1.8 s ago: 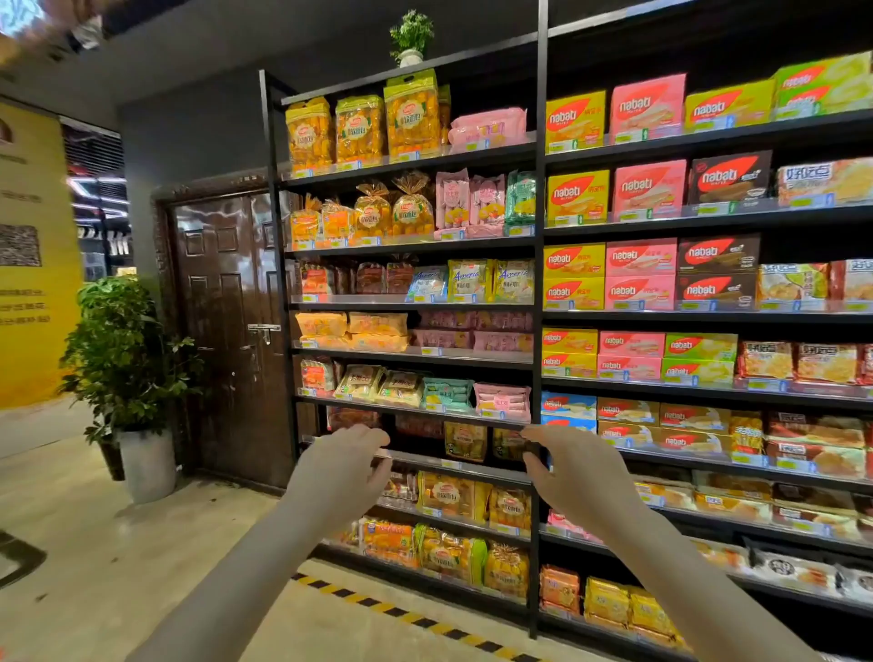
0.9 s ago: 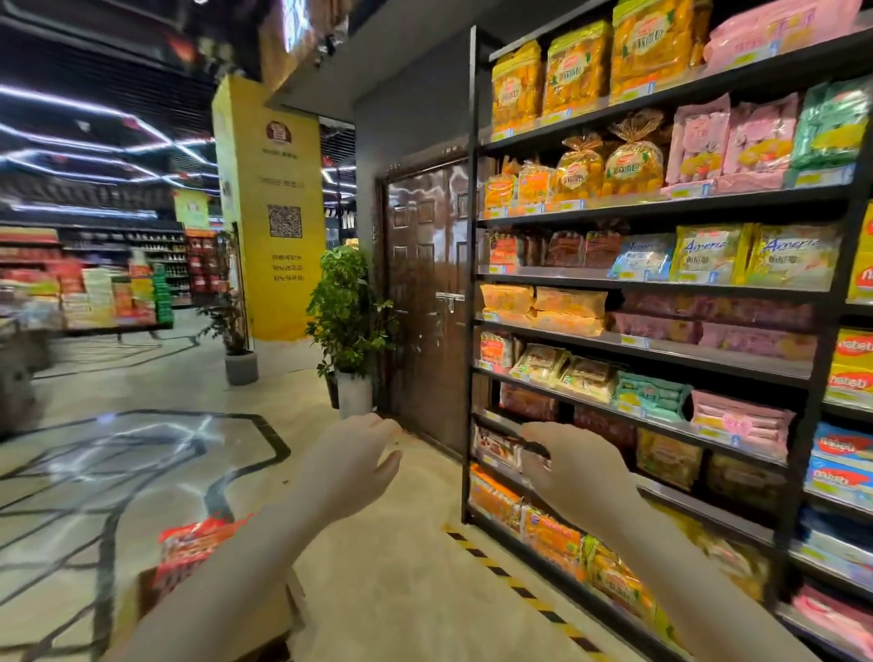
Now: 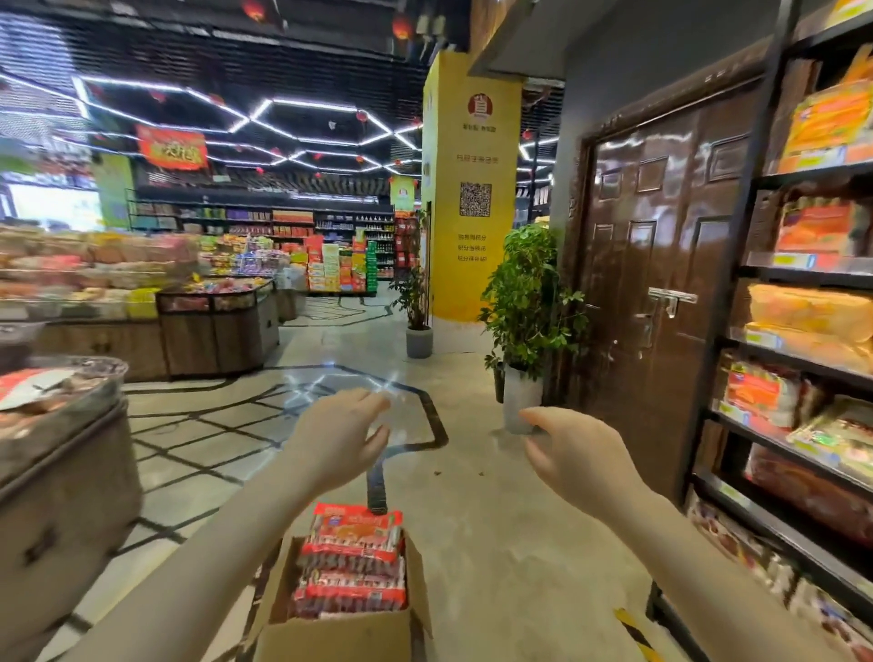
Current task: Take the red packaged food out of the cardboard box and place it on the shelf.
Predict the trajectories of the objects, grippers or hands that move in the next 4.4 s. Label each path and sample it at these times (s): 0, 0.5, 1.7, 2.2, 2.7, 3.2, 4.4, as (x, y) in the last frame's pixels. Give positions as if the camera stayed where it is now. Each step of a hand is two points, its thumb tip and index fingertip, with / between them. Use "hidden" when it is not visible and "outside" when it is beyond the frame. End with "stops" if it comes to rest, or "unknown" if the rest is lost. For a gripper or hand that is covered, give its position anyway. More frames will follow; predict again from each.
red Daliyuan pie pack: (353, 536) (353, 536) (353, 536) (353, 536) (353, 536) (354, 546) (384, 371)
left hand: (392, 420)/(396, 395) (335, 379)/(332, 367) (321, 354)/(318, 352) (323, 448)/(319, 442) (321, 515)/(314, 514) (322, 520)/(314, 525) (346, 352)/(345, 358)
right hand: (524, 429)/(514, 402) (416, 379)/(411, 362) (372, 359)/(372, 349) (373, 436)/(377, 425) (376, 515)/(385, 506) (378, 522)/(393, 518) (407, 353)/(426, 351)

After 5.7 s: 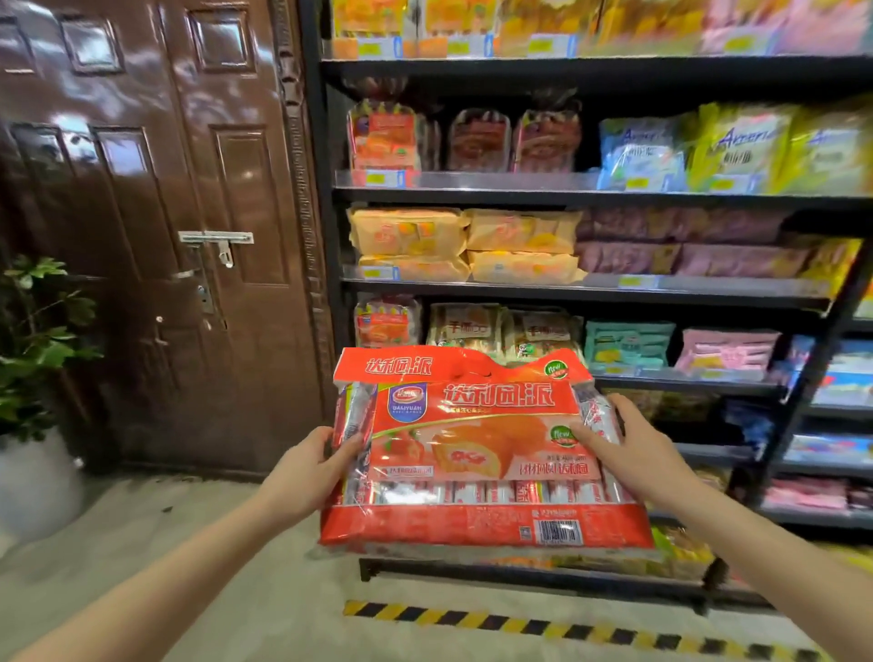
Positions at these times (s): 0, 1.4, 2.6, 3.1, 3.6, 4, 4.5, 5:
red Daliyuan pie pack: (477, 448) (449, 383) (435, 396) (428, 399) (425, 401) stops
left hand: (362, 433)/(350, 443) (393, 371)/(384, 376) (385, 404)/(383, 394) (389, 405)/(380, 388) (384, 406)/(378, 396) (385, 398)/(376, 390) (384, 403)/(377, 397) (372, 450)/(367, 440)
right hand: (570, 425)/(599, 398) (496, 368)/(513, 369) (476, 424)/(490, 396) (470, 417)/(482, 398) (465, 417)/(474, 396) (465, 410)/(477, 393) (463, 408)/(477, 389) (408, 448)/(408, 442)

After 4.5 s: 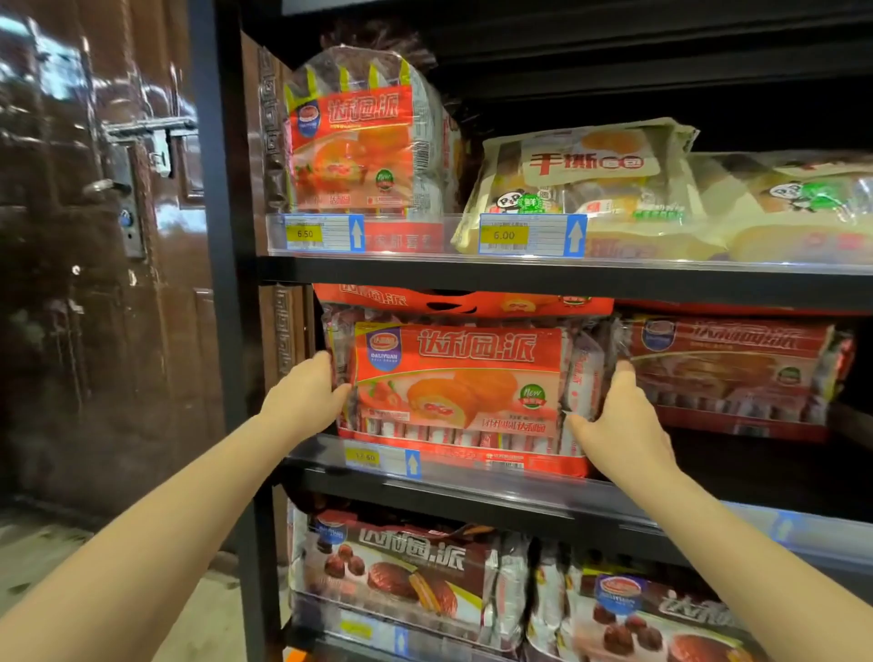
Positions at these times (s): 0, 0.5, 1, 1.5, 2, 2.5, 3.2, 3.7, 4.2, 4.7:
red Daliyuan pie pack: (460, 384) (443, 365) stops
left hand: (354, 382)/(341, 368) (271, 499)/(272, 465) outside unknown
right hand: (567, 410)/(610, 359) (394, 509)/(398, 491) outside/(33, 310) unknown

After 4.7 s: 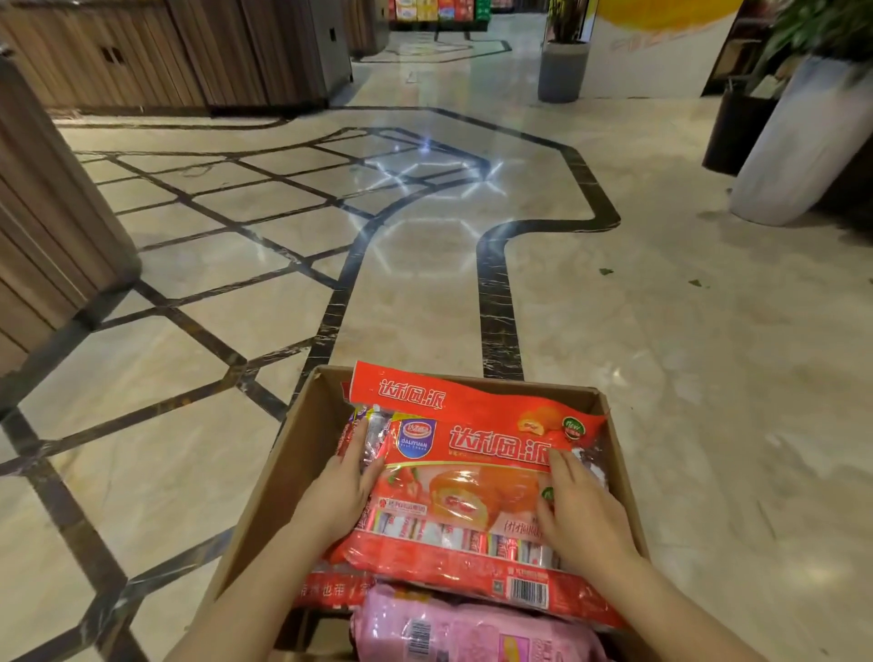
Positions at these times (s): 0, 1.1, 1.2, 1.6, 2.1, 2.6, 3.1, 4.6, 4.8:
red Daliyuan pie pack: (471, 489) (470, 414) (478, 370) hidden hidden hidden hidden hidden hidden
left hand: (386, 456)/(365, 413) (347, 378)/(329, 337) (333, 322)/(312, 277) unknown
right hand: (532, 482)/(547, 436) (547, 403)/(597, 374) (572, 358)/(631, 337) unknown

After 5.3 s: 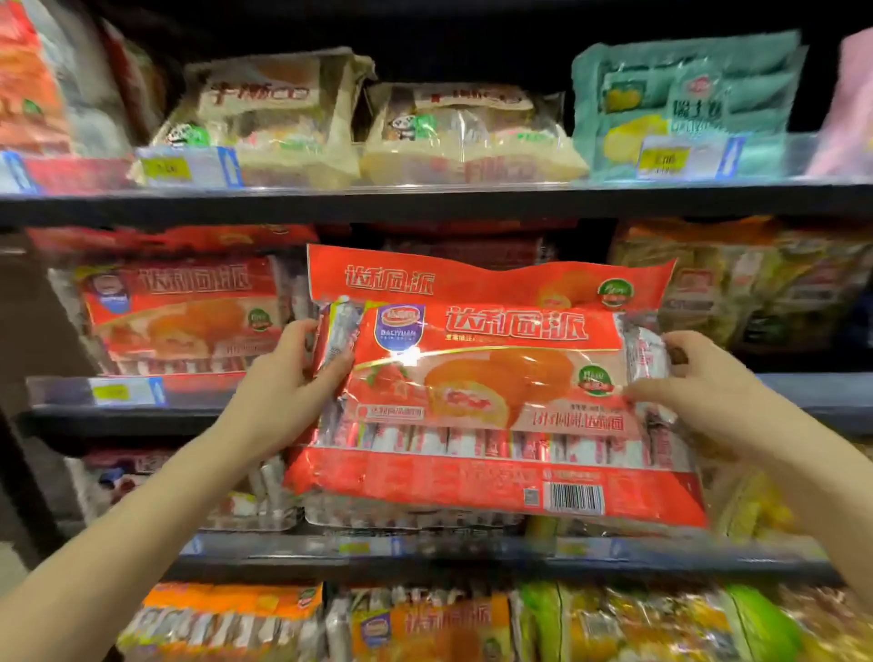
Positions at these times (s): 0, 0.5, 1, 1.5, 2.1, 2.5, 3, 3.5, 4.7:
red Daliyuan pie pack: (491, 385) (488, 266) (479, 280) (479, 314) (474, 312) (472, 305) (470, 300) (471, 300) (448, 301)
left hand: (353, 351)/(331, 323) (326, 256)/(291, 210) (338, 312)/(310, 264) (367, 325)/(350, 299) (373, 308)/(353, 291) (380, 299)/(353, 282) (385, 292)/(366, 276) (385, 289)/(362, 283) (185, 447)/(166, 453)
right hand: (608, 389)/(635, 354) (618, 293)/(688, 210) (579, 303)/(644, 254) (574, 339)/(614, 285) (558, 318)/(597, 301) (546, 308)/(579, 277) (541, 302)/(572, 269) (543, 301)/(584, 262) (288, 439)/(295, 423)

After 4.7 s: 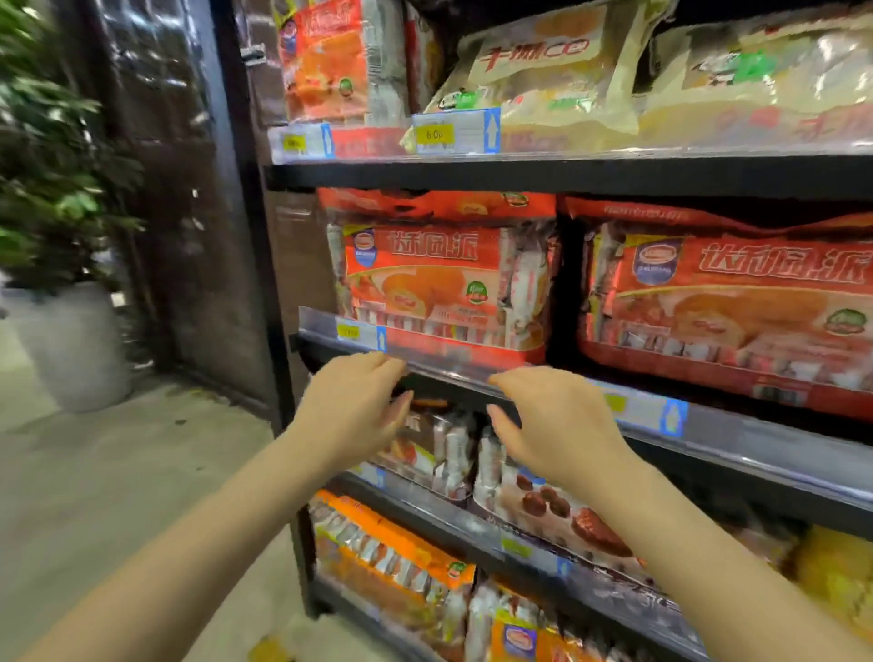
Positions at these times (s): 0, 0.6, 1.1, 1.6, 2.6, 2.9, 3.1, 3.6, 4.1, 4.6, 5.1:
left hand: (407, 398)/(389, 397) outside unknown
right hand: (494, 419)/(502, 405) outside unknown

